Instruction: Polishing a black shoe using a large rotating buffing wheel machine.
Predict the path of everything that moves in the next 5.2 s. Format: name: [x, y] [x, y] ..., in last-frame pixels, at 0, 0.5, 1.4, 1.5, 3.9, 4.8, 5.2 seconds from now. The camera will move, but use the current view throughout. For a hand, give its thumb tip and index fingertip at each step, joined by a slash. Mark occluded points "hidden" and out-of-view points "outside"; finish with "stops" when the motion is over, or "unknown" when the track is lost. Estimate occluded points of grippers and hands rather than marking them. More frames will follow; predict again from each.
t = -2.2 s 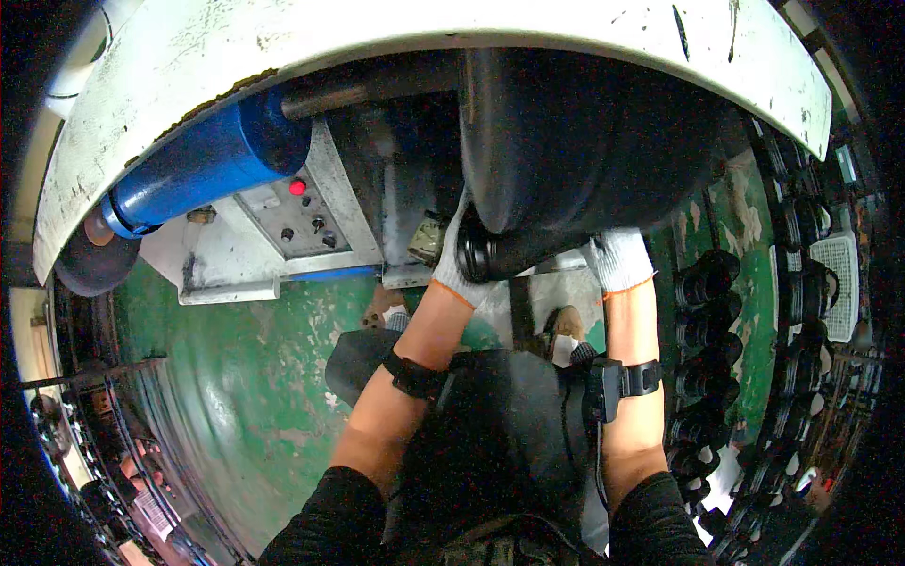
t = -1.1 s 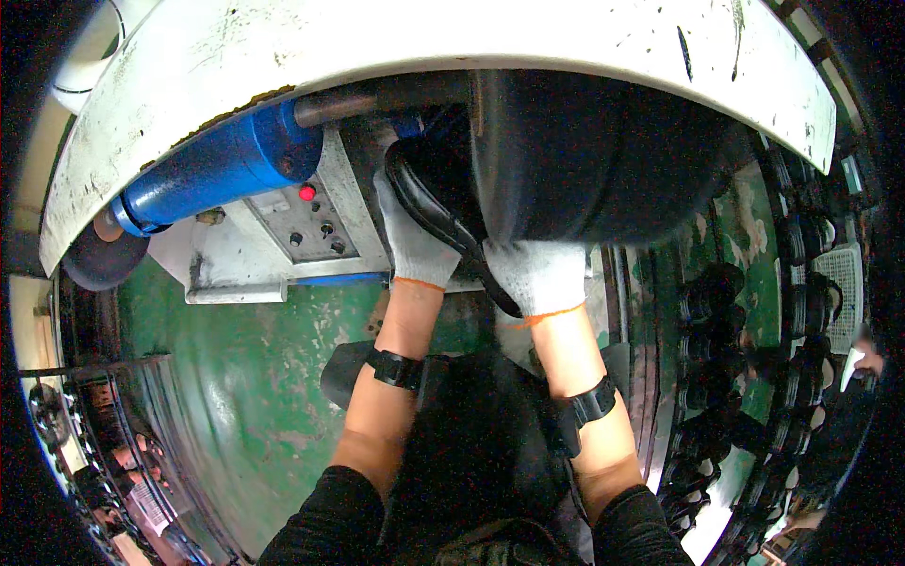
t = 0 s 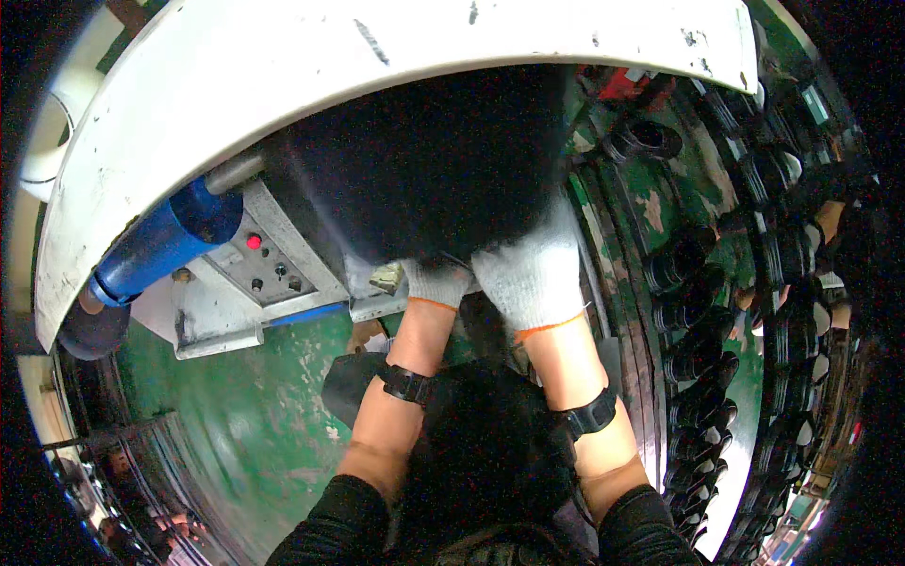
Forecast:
black leather shoe: [464, 263] [464, 278] [695, 217] [726, 227] [659, 207] stops
black leather shoe: [643, 139] [643, 139] [643, 139] [643, 139] [433, 295] [419, 263] [426, 294]
left hand: [405, 217]/[434, 190] [413, 223]/[462, 200] [498, 253]/[530, 253] [505, 250]/[542, 254] [368, 218]/[425, 202] [367, 213]/[403, 196] [367, 216]/[394, 216]
right hand: [487, 230]/[488, 201] [514, 262]/[479, 237] [693, 214]/[699, 212] [708, 213]/[715, 213] [478, 245]/[474, 237] [474, 258]/[480, 235] [473, 244]/[469, 220]

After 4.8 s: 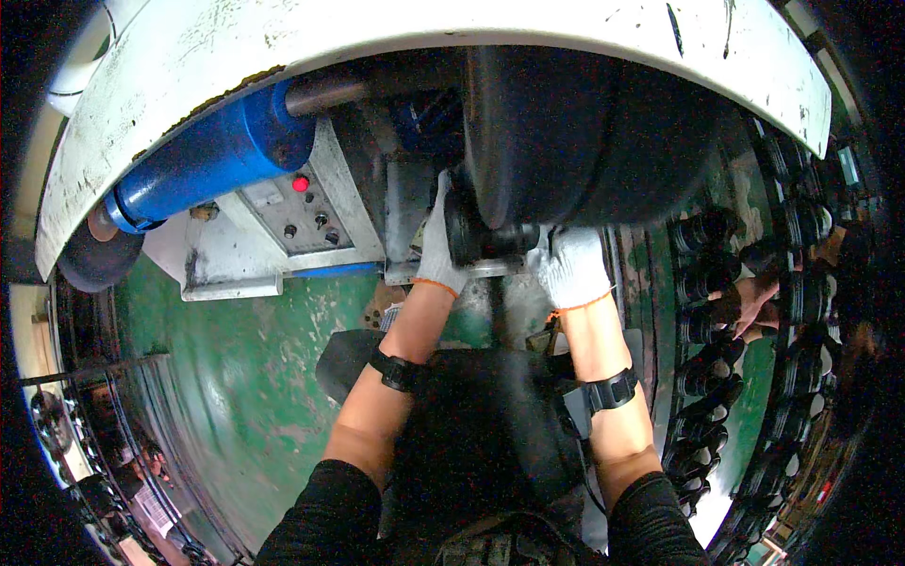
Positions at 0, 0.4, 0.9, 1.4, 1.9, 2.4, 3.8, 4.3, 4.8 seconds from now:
black leather shoe: [492, 233] [493, 267] [485, 286] [510, 255] [491, 227] [444, 199] [556, 266] [555, 255] [566, 299]
left hand: [448, 172]/[481, 164] [439, 176]/[458, 182] [439, 174]/[464, 174] [510, 209]/[534, 197] [506, 209]/[495, 175] [400, 167]/[427, 141] [484, 190]/[524, 167] [502, 197]/[550, 189] [516, 227]/[577, 234]
right hand: [536, 240]/[543, 219] [545, 226]/[546, 201] [539, 210]/[543, 184] [601, 185]/[584, 165] [567, 230]/[565, 198] [508, 230]/[504, 204] [590, 208]/[591, 184] [613, 256]/[569, 229] [537, 409]/[543, 377]

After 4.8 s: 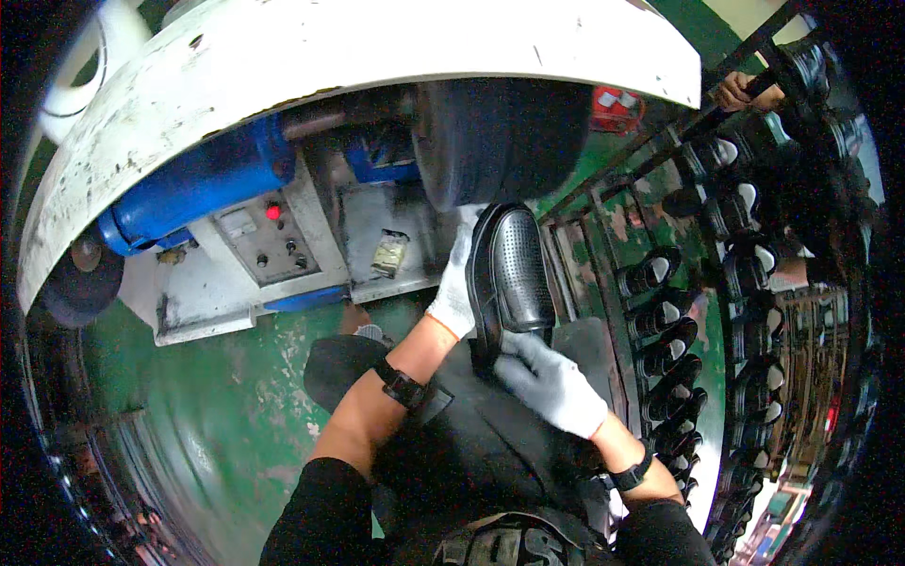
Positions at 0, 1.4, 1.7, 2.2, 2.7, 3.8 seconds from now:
black leather shoe: [512, 280] [635, 278] [635, 278] [635, 278] [635, 278] hidden
left hand: [459, 225]/[512, 224] [404, 302]/[396, 292] [378, 322]/[368, 316] [363, 307]/[355, 312] [373, 310]/[352, 309] [374, 341]/[369, 332]
right hand: [505, 375]/[505, 347] [566, 354]/[568, 346] [540, 426]/[538, 420] [530, 457]/[528, 452] [525, 446]/[522, 443] [565, 421]/[558, 420]

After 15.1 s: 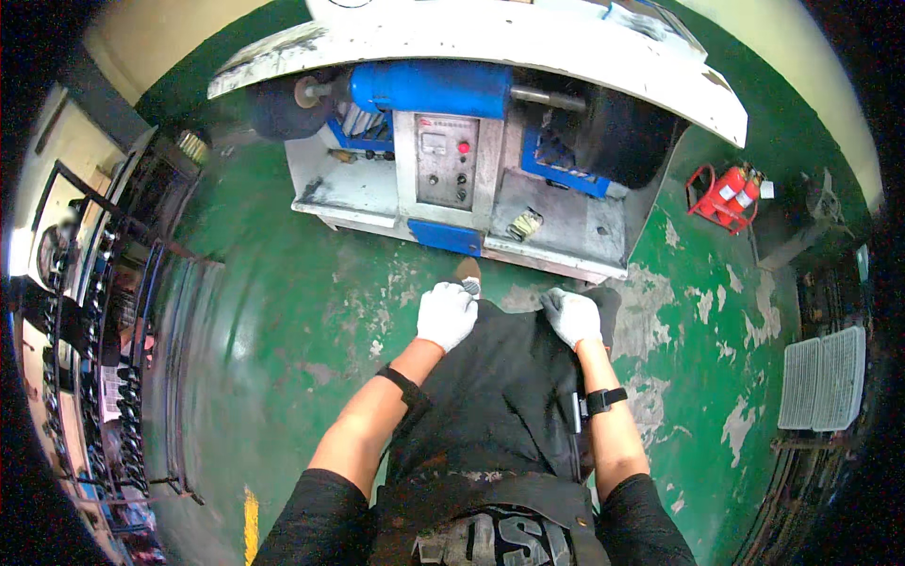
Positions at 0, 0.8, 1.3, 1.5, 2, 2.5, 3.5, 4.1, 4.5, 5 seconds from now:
yellowish polishing wax block: [526, 224] [519, 217] [555, 236] [597, 241] [594, 247] [616, 256] [594, 247] [586, 237] [580, 225] [582, 213]
left hand: [472, 302]/[466, 302] [536, 232]/[527, 217] [553, 248]/[544, 223] [592, 250]/[593, 240] [529, 215]/[527, 215] [516, 180]/[514, 183] [597, 244]/[601, 242] [593, 240]/[592, 239] [589, 228]/[592, 235] [594, 218]/[584, 214]
right hand: [546, 300]/[552, 302] [572, 264]/[572, 267] [551, 240]/[540, 249] [595, 241]/[591, 240] [589, 248]/[584, 246] [598, 259]/[593, 258] [608, 262]/[606, 253] [575, 233]/[580, 232] [556, 197]/[549, 209] [615, 237]/[605, 233]

